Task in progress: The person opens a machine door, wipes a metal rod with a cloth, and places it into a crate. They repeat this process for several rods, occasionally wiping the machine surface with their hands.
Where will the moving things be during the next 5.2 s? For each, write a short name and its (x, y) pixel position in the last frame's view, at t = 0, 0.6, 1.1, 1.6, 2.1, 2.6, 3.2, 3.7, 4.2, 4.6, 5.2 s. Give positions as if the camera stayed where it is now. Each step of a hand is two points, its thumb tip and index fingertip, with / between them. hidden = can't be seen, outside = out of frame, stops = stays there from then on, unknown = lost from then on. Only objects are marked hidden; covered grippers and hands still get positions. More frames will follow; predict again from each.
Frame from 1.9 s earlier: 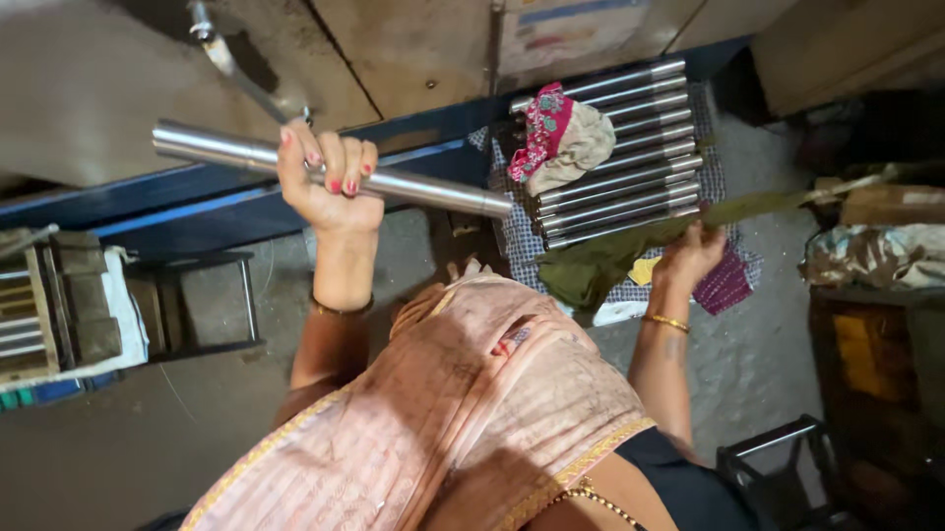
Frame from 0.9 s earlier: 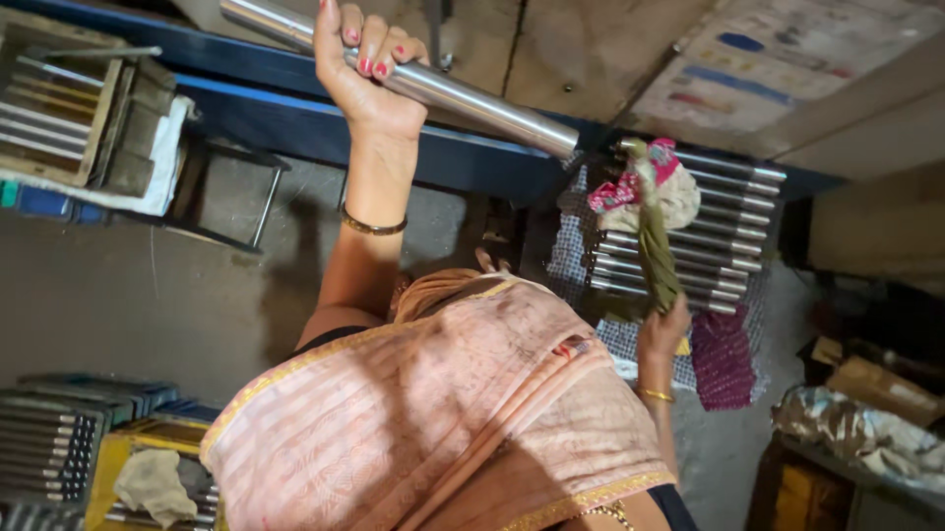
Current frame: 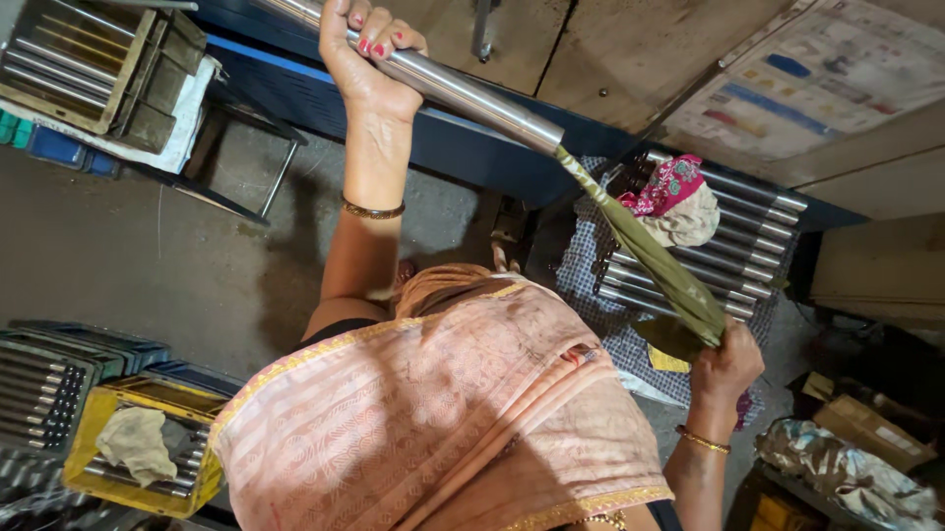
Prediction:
shiny steel tube: (399, 63) (465, 109) (438, 101) (544, 189) (577, 183) (610, 249) (553, 282) (497, 255) (409, 209) (476, 200) (472, 195)
cleaning rod with green cloth: (650, 258) (609, 281) (597, 288) (468, 102) (559, 30) (720, 229) (650, 319) (646, 344) (634, 351) (651, 348) (636, 336)
left hand: outside/(350, 26) (443, 34)/(442, 74) (408, 21)/(408, 69) (536, 132)/(531, 160) (617, 164)/(588, 180) (604, 268)/(593, 268) (581, 297)/(580, 292) (521, 281)/(518, 271) (449, 219)/(442, 208) (501, 209)/(492, 201) (483, 206)/(477, 196)
right hand: (722, 338)/(719, 314) (626, 329)/(635, 300) (702, 330)/(667, 333) (738, 292)/(671, 278) (637, 252)/(615, 232) (703, 236)/(683, 217) (702, 320)/(692, 310) (705, 363)/(696, 344) (725, 394)/(709, 379) (745, 338)/(734, 327) (535, 246)/(526, 239)

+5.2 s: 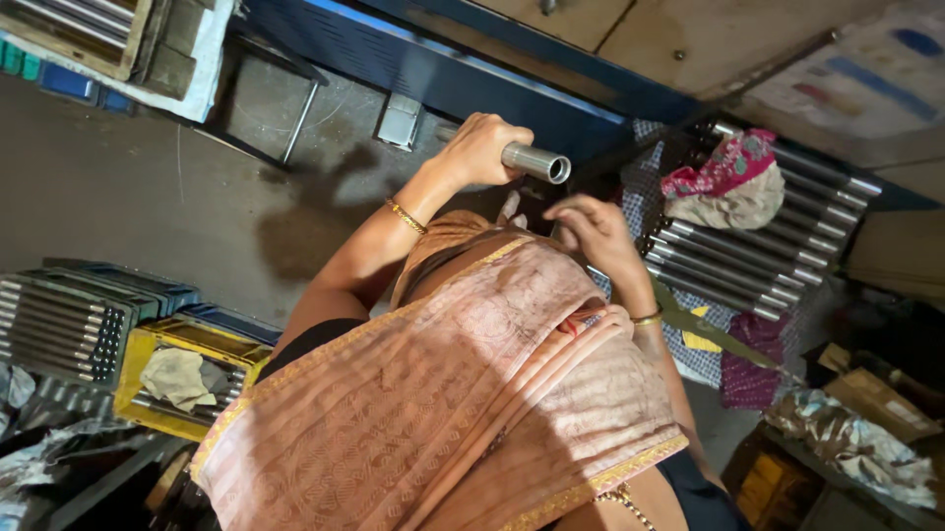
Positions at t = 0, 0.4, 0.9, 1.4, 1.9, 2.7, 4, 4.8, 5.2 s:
shiny steel tube: (509, 152) (442, 137) (418, 168) (375, 185) (367, 185) (300, 118) (388, 159) (352, 54) (311, 42)
left hand: (520, 165)/(515, 154) (473, 145)/(452, 141) (459, 195)/(458, 164) (424, 198)/(418, 177) (435, 205)/(432, 187) (248, 73)/(276, 104) (394, 126)/(421, 139) (368, 54)/(357, 58) (331, 58)/(318, 49)
right hand: (573, 211)/(564, 203) (646, 230)/(652, 214) (447, 200)/(438, 153) (380, 224)/(373, 187) (358, 219)/(354, 173) (439, 195)/(446, 137) (368, 199)/(381, 152) (441, 126)/(455, 112) (405, 105)/(423, 102)

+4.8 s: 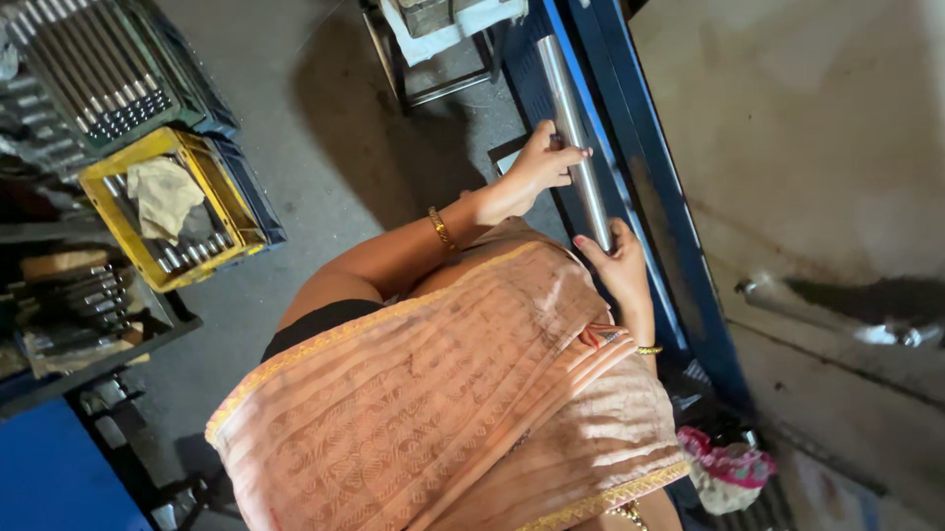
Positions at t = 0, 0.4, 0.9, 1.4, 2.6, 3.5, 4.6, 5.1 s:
shiny steel tube: (576, 145) (553, 100) outside outside outside stops
left hand: (583, 151)/(569, 139) (550, 118)/(543, 96) (501, 3)/outside outside outside outside outside outside
right hand: (578, 238)/(595, 238) (567, 198)/(579, 206) (515, 65)/(528, 81) outside outside outside unknown

